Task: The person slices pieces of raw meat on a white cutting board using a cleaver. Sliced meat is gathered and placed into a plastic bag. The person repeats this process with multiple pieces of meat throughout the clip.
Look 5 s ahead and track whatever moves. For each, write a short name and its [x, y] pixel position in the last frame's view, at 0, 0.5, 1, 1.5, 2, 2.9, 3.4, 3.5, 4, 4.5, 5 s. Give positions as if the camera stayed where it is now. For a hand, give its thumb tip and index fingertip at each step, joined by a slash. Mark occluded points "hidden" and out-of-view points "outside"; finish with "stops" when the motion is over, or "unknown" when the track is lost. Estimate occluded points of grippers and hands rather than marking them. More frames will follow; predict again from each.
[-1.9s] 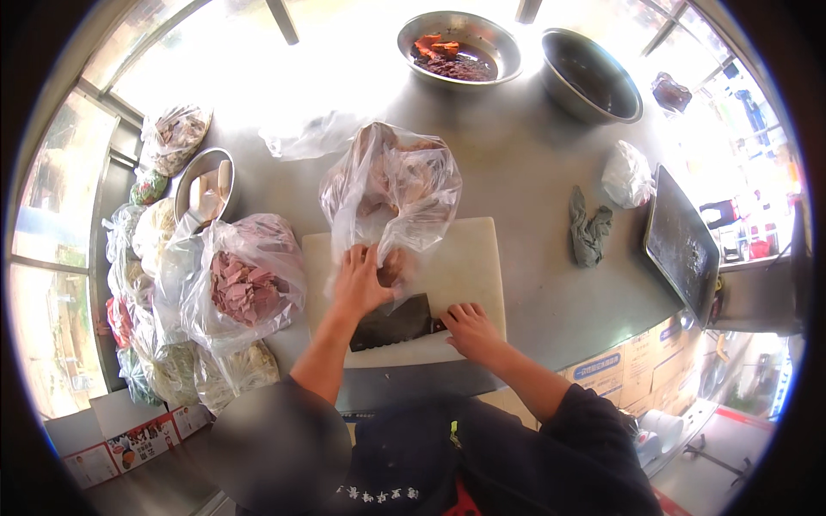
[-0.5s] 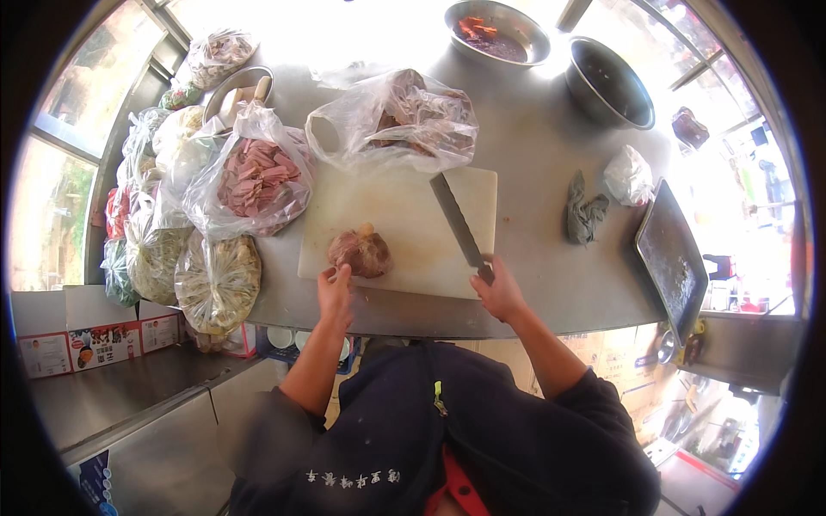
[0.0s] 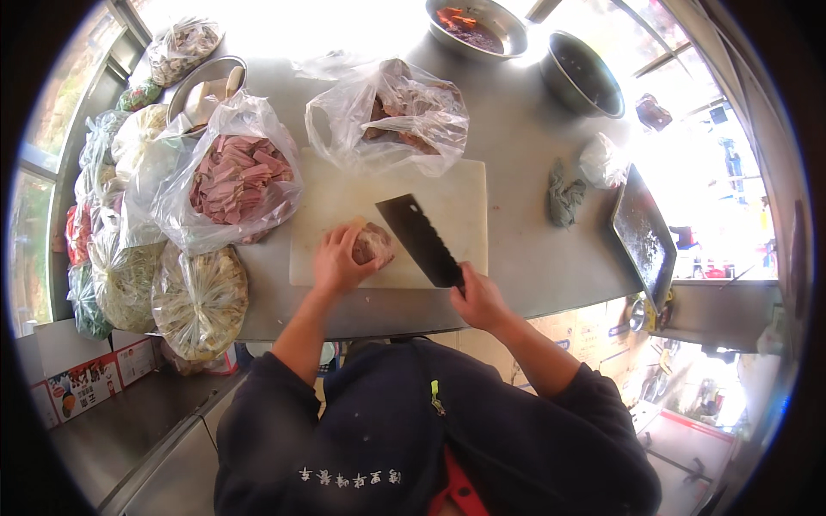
cleaver: [423, 243] [384, 238] [372, 226] [392, 246] [369, 236] [390, 250] [360, 236] [359, 232] [376, 249] [347, 249] [400, 216]
chunk of meat: [369, 246] [371, 249] [367, 254] [366, 254] [371, 254] [365, 258] [366, 263] [366, 259] [366, 258] [363, 264] [363, 250]
pile of thick meat slabs: hidden hidden hidden hidden hidden hidden [380, 230] [380, 230] [380, 230] [380, 230] [418, 200]
left hand: [377, 261]/[362, 229] [381, 262]/[363, 241] [379, 261]/[361, 240] [377, 263]/[358, 244] [377, 266]/[358, 246] [365, 274]/[344, 251] [369, 280]/[345, 255] [367, 277]/[344, 251] [363, 278]/[345, 256] [364, 282]/[345, 261] [364, 265]/[358, 239]
right hand: [453, 287]/[458, 275] [421, 281]/[418, 263] [400, 258]/[404, 244] [426, 277]/[426, 259] [403, 277]/[402, 259] [425, 284]/[425, 262] [393, 277]/[399, 260] [393, 268]/[397, 253] [412, 283]/[415, 266] [386, 292]/[384, 271] [432, 246]/[430, 237]

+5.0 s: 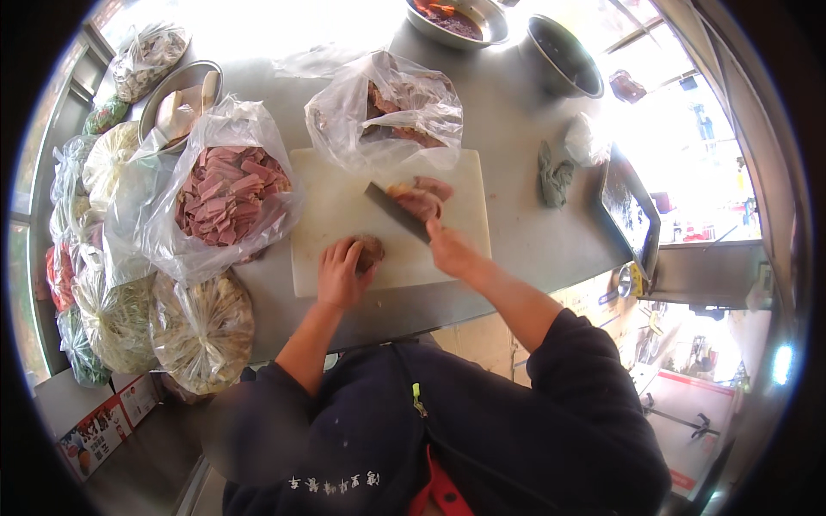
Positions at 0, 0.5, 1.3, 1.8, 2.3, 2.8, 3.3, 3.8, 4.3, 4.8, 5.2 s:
cleaver: [400, 214] [367, 235] [352, 227] [345, 235] [346, 236] [341, 232] [343, 242] [337, 247] [331, 246] [334, 247] [433, 245]
chunk of meat: [365, 253] [365, 262] [366, 264] [368, 267] [365, 268] [368, 266] [363, 271] [367, 263] [356, 271] [368, 255] [369, 252]
left hand: [369, 268]/[361, 243] [371, 282]/[368, 258] [378, 277]/[377, 260] [374, 277]/[375, 265] [366, 276]/[369, 271] [363, 273]/[368, 269] [359, 277]/[365, 271] [359, 277]/[361, 274] [355, 276]/[357, 273] [355, 281]/[358, 278] [361, 268]/[353, 248]
right hand: [435, 241]/[432, 232] [413, 262]/[406, 249] [393, 256]/[384, 234] [386, 260]/[375, 237] [388, 266]/[383, 245] [384, 262]/[379, 243] [386, 269]/[379, 248] [376, 272]/[369, 253] [373, 267]/[365, 248] [371, 276]/[371, 257] [439, 273]/[445, 262]

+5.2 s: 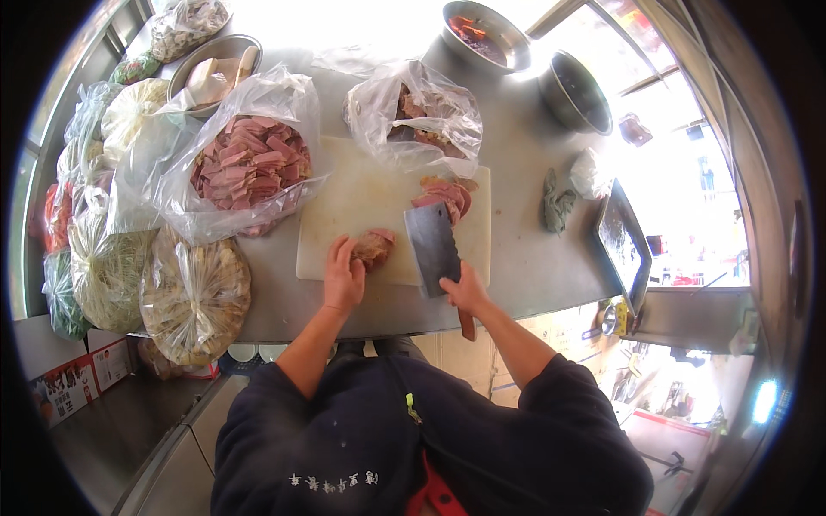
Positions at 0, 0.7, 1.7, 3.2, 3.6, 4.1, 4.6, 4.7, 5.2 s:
cleaver: [434, 252] [319, 231] [472, 282] [379, 209] [376, 213] [369, 205] [379, 211] stops
chunk of meat: [373, 248] [231, 169] hidden hidden hidden hidden hidden hidden hidden
thick slab of meat: hidden hidden [407, 240] [388, 246] [394, 237] [391, 246] [389, 244] [394, 240] [395, 239]
left hand: [363, 262]/[358, 241] [240, 150]/[235, 139] [406, 253]/[397, 228] [392, 256]/[395, 248] [391, 259]/[395, 249] [389, 258]/[395, 248] stops
right hand: [437, 279]/[443, 269] [341, 275]/[351, 262] [461, 319]/[469, 309] [409, 244]/[412, 231] [408, 250]/[408, 234] [407, 242]/[403, 221] [413, 244]/[407, 214] [410, 248]/[407, 222] [408, 254]/[407, 235]

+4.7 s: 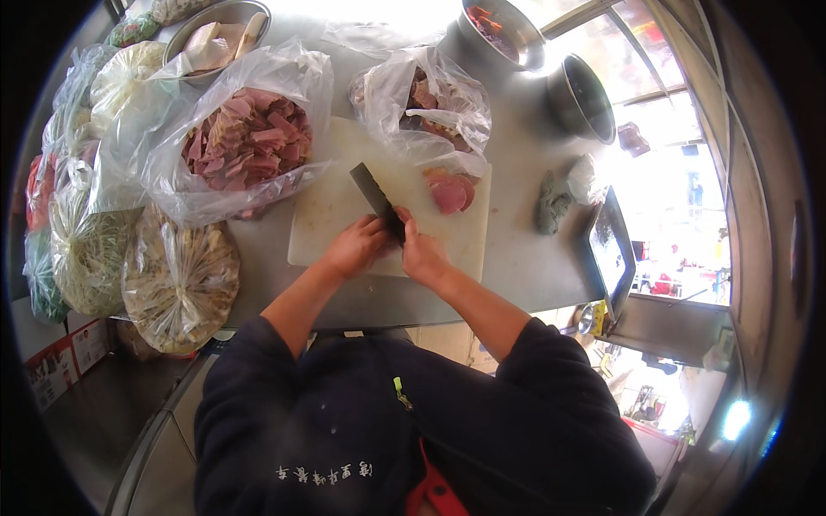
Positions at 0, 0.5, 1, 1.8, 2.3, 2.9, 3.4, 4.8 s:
cleaver: [379, 201] [375, 198] [369, 195] [366, 204] [359, 199] [361, 202] [354, 205] [344, 207]
thick slab of meat: [392, 230] [393, 228] [382, 237] [388, 228] [380, 235] [390, 226] [376, 239] [385, 222]
left hand: [385, 247]/[395, 237] [379, 248]/[391, 240] [376, 248]/[386, 240] [375, 247]/[380, 242] [371, 248]/[375, 241] [367, 247]/[371, 245] [364, 253]/[368, 249] [359, 261]/[364, 257]
right hand: [407, 239]/[406, 212] [405, 245]/[406, 225] [400, 238]/[400, 216] [396, 247]/[398, 226] [386, 233]/[388, 214] [385, 234]/[389, 214] [386, 245]/[388, 225] [375, 247]/[381, 227]

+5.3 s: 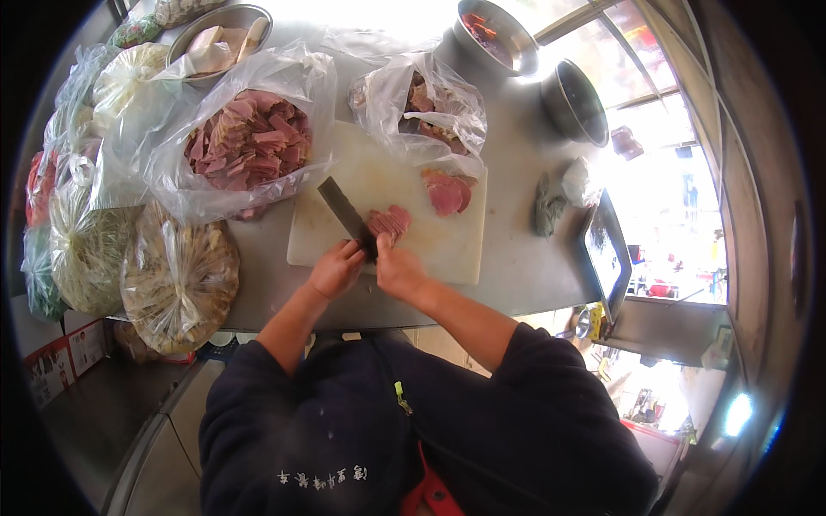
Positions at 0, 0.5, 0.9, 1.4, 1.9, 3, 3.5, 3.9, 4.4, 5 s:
cleaver: [350, 218] [355, 220] [342, 205] [435, 269] [376, 250] [469, 297] [470, 265] [442, 229] [405, 220] [390, 208]
thick slab of meat: [386, 227] [387, 221] [386, 218] [384, 228] [368, 208] hidden hidden hidden hidden hidden
thick slab of meat: hidden hidden hidden hidden hidden [434, 196] [373, 222] [373, 225] [408, 238] [413, 236]
left hand: [358, 264]/[365, 257] [357, 260]/[365, 254] [355, 260]/[360, 252] [386, 256]/[396, 213] [382, 238]/[381, 197] [426, 203]/[442, 181] [374, 231]/[373, 209] [371, 234]/[360, 207] [408, 252]/[412, 235] [412, 246]/[416, 238]
right hand: [382, 260]/[385, 246] [387, 258]/[390, 243] [369, 247]/[374, 233] [431, 298]/[436, 293] [369, 285]/[377, 277] [455, 322]/[457, 319] [463, 301]/[467, 292] [470, 260]/[470, 251] [450, 245]/[443, 234] [433, 234]/[430, 222]

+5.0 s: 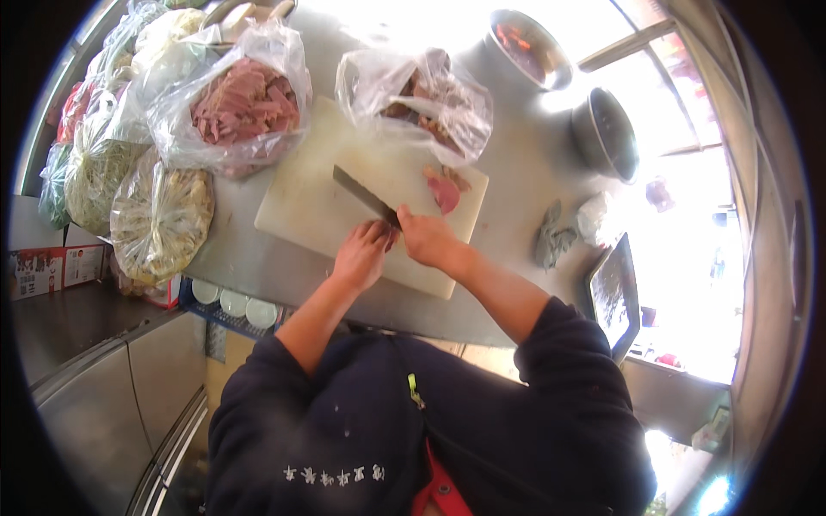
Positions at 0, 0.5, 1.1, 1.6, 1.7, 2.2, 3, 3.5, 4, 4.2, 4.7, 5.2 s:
cleaver: [368, 199] [365, 203] [348, 195] [356, 204] [344, 193] [349, 204] [351, 201] [356, 212] stops
left hand: [383, 244]/[389, 236] [382, 248]/[387, 242] [369, 249]/[373, 238] [368, 251]/[374, 239] [365, 252]/[370, 241] [371, 252]/[376, 243] [366, 257]/[374, 245] [367, 255]/[372, 250] [366, 258]/[368, 255] [366, 262]/[371, 258] [360, 264]/[372, 252] [367, 255]/[375, 246]
right hand: [408, 236]/[407, 223] [403, 240]/[403, 224] [377, 233]/[382, 222] [378, 234]/[384, 220] [376, 240]/[381, 225] [379, 251]/[386, 236] [386, 242]/[389, 224] [390, 249]/[392, 230] [390, 248]/[388, 231] [388, 257]/[388, 240] [390, 244]/[390, 230] [396, 246]/[392, 230]

